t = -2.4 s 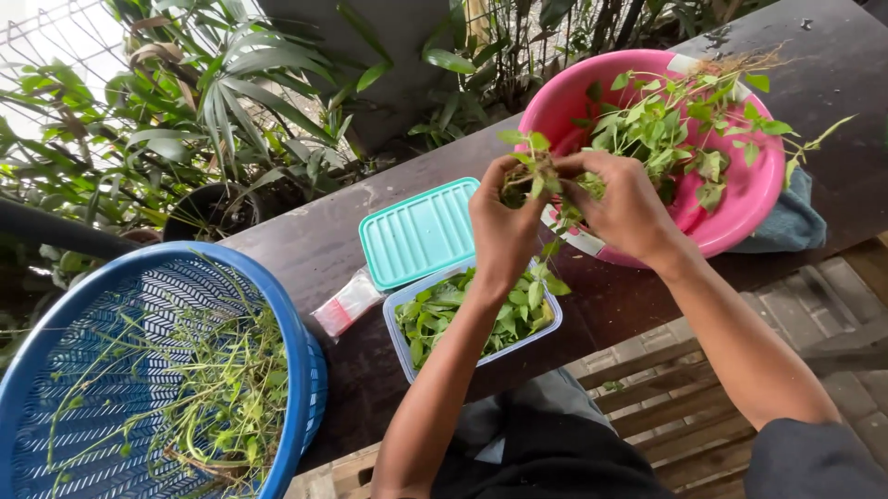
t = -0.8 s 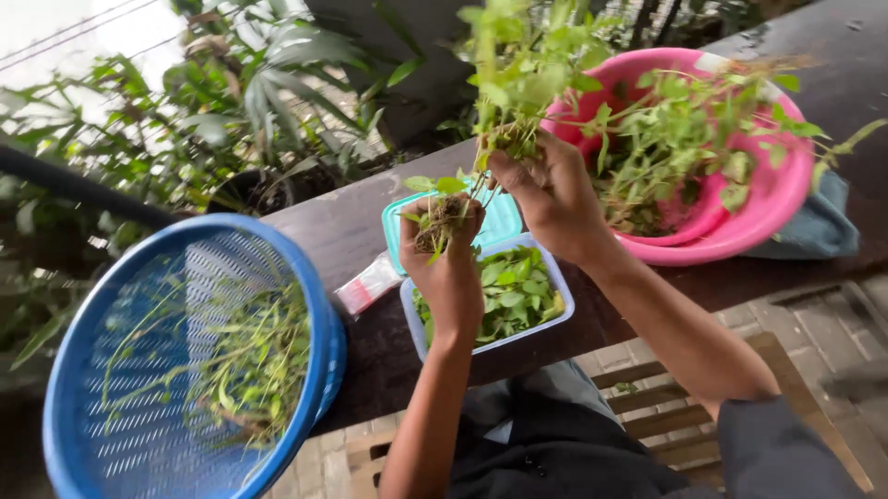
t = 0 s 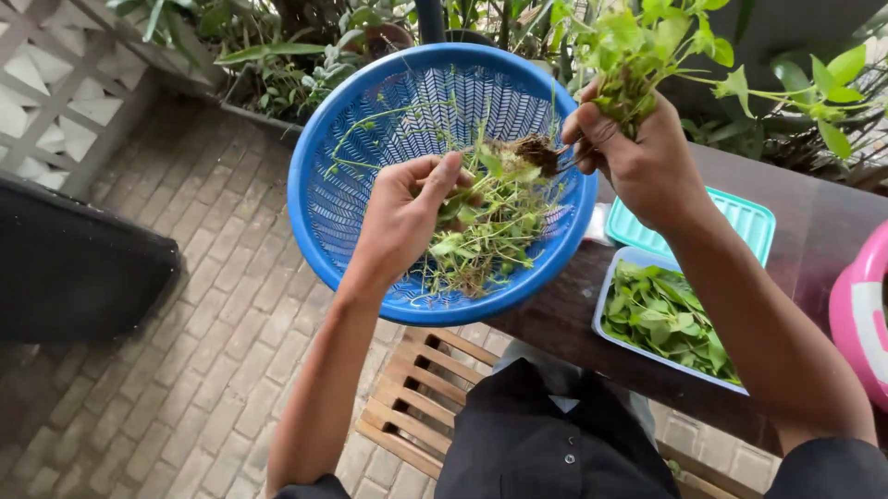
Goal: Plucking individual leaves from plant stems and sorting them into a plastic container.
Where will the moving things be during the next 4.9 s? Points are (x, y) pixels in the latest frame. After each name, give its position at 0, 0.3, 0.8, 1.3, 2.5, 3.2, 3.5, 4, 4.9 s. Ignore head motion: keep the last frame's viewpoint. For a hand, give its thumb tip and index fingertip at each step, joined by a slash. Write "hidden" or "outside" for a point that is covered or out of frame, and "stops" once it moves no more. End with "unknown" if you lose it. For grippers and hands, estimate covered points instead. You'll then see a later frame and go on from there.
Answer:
bunch of leafy green stems: (635, 69) (668, 59) (667, 68) (607, 76) (529, 112) (504, 134) (496, 132) (514, 137) (531, 139)
left hand: (459, 161)/(475, 189) (454, 212)/(451, 245) (419, 169)/(437, 182) (500, 194)/(499, 190) (478, 215)/(423, 212) (448, 157)/(446, 170) (391, 148)/(389, 162) (433, 172)/(429, 173) (498, 212)/(488, 188)
right hand: (580, 107)/(577, 113) (624, 65)/(624, 72) (623, 76)/(621, 78) (570, 100)/(563, 95) (504, 142)/(495, 152) (519, 159)/(510, 170) (541, 167)/(536, 182) (540, 162)/(536, 153) (516, 167)/(494, 190)

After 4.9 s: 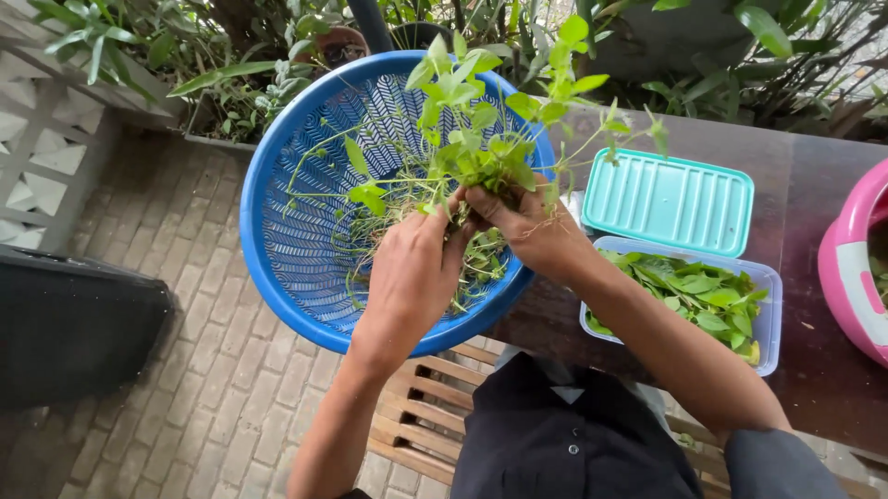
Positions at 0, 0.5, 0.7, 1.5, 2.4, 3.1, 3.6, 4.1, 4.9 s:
bunch of leafy green stems: (488, 150) (479, 157) (464, 172) (496, 145) (515, 169) (515, 157) (539, 96) (529, 158) (385, 175)
left hand: (466, 231)/(453, 206) (445, 210)/(454, 260) (431, 194)/(458, 178) (432, 201)/(428, 242) (438, 206)/(457, 238) (452, 206)/(434, 229) (417, 234)/(399, 269) (542, 264)/(453, 182) (413, 209)/(420, 215)
right hand: (477, 181)/(460, 206) (456, 209)/(467, 193) (434, 210)/(444, 193) (431, 222)/(434, 204) (487, 173)/(470, 177) (491, 155)/(454, 158) (486, 155)/(479, 141) (482, 226)/(488, 224) (462, 209)/(432, 227)

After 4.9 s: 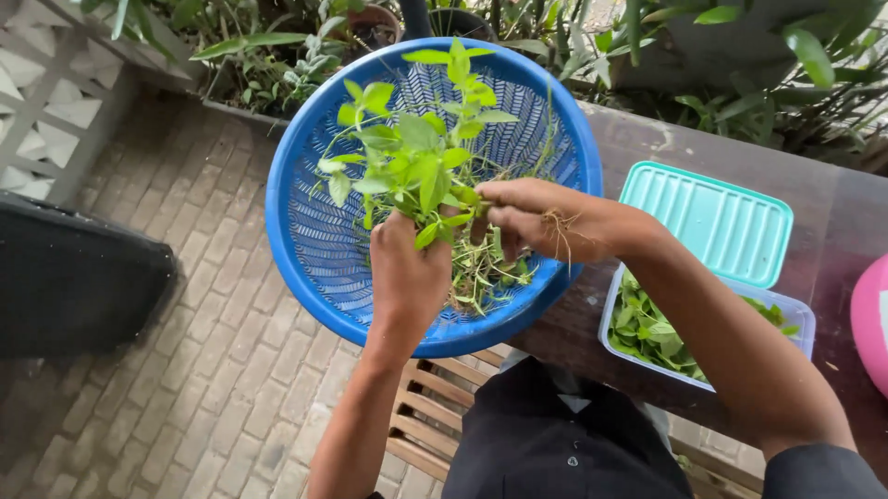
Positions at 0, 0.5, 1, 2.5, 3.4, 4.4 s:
bunch of leafy green stems: (419, 169) (333, 183) (316, 178) (637, 287) (696, 302) (673, 306)
left hand: (444, 208)/(449, 214) (396, 202)/(421, 195) (362, 212)/(368, 205) (657, 302)/(636, 340) (712, 325)/(686, 346) (685, 313)/(678, 327)
right hand: (497, 213)/(461, 228) (490, 200)/(441, 217) (533, 127)/(494, 111) (809, 309)/(799, 317) (761, 309)/(768, 347) (730, 330)/(718, 323)

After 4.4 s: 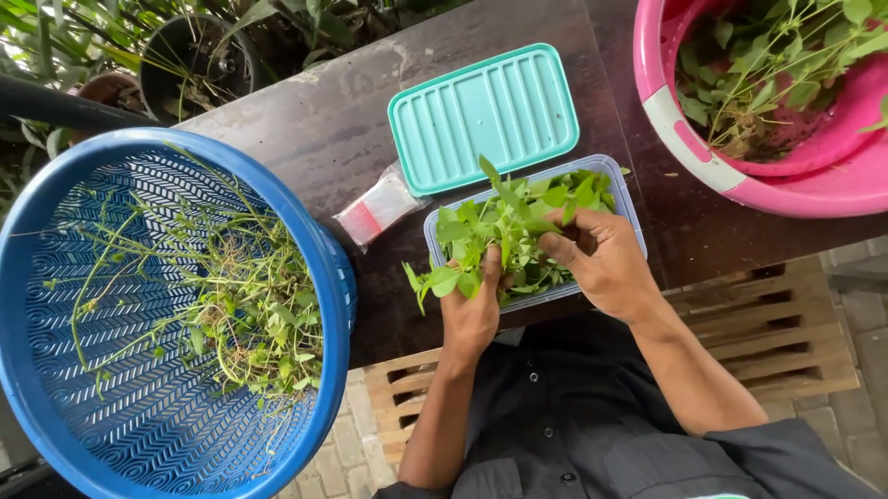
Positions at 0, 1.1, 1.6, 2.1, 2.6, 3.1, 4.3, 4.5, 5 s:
bunch of leafy green stems: (488, 238) (465, 248) (482, 251) (502, 254) (453, 281) (459, 280) (415, 255) (399, 252) (430, 244)
left hand: (498, 243)/(508, 251) (487, 257)/(510, 254) (509, 263)/(515, 260) (508, 249)/(516, 278) (479, 261)/(485, 269) (485, 260)/(498, 263) (474, 239)/(474, 250) (457, 240)/(448, 262) (485, 240)/(480, 252)
right hand: (541, 235)/(532, 230) (539, 227)/(543, 222) (519, 254)/(511, 229) (534, 241)/(542, 236) (585, 199)/(586, 192) (560, 225)/(578, 174) (535, 290)/(531, 282) (558, 228)/(547, 215) (527, 269)/(519, 227)

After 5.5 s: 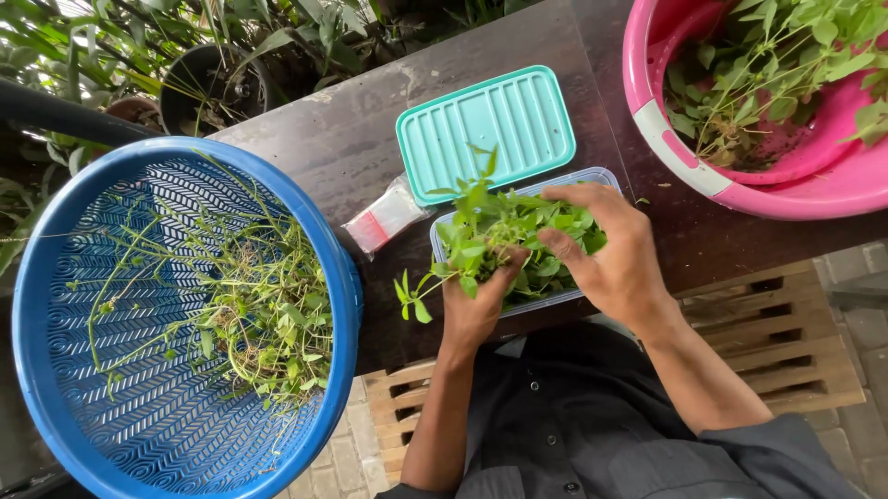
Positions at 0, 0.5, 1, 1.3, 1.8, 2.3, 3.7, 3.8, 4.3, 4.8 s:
bunch of leafy green stems: (479, 243) (494, 250) (508, 279) (469, 275) (473, 261) (483, 270) (492, 282) (485, 275) (489, 261) (497, 258)
left hand: (522, 257)/(524, 248) (536, 256)/(527, 247) (527, 265)/(528, 270) (490, 257)/(495, 271) (489, 242)/(498, 270) (504, 249)/(511, 271) (496, 268)/(498, 285) (487, 259)/(490, 278) (478, 253)/(493, 270) (494, 245)/(493, 259)
right hand: (534, 236)/(542, 192) (524, 224)/(538, 235) (545, 202)/(550, 218) (547, 231)/(544, 228) (504, 284)/(510, 234) (551, 241)/(549, 232) (565, 199)/(570, 208) (541, 210)/(555, 214) (532, 248)/(542, 232) (524, 264)/(524, 226)

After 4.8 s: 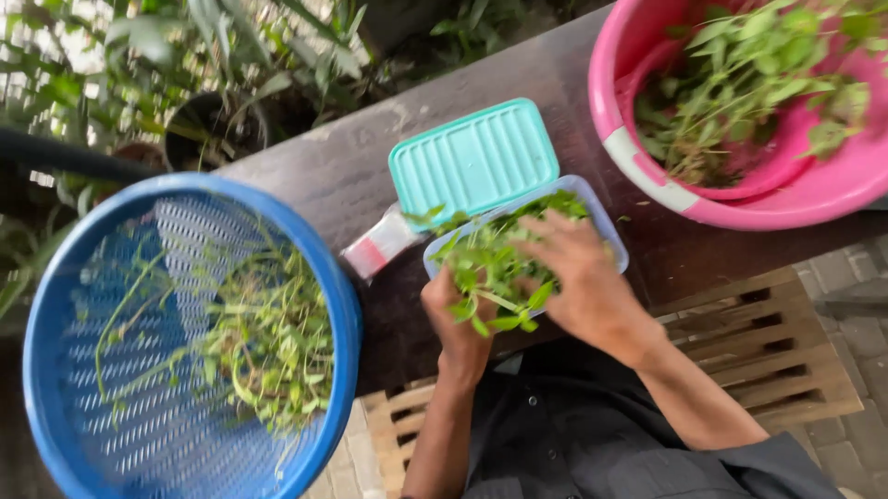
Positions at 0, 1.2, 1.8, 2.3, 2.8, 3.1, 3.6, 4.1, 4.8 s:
bunch of leafy green stems: (486, 274) (468, 259) (467, 272) (481, 319) (481, 281) (466, 285) (469, 292) (497, 344) (478, 276)
left hand: (482, 262)/(482, 275) (464, 278)/(479, 269) (487, 268)/(494, 255) (501, 296)/(493, 312) (517, 270)/(512, 283) (512, 278)/(493, 269) (509, 267)/(505, 271) (505, 324)/(500, 315) (491, 278)/(471, 269)
right hand: (511, 279)/(510, 244) (559, 232)/(551, 249) (536, 237)/(534, 260) (543, 228)/(540, 242) (523, 284)/(513, 235) (538, 230)/(534, 237) (501, 275)/(500, 256) (517, 239)/(523, 247) (532, 241)/(530, 222)

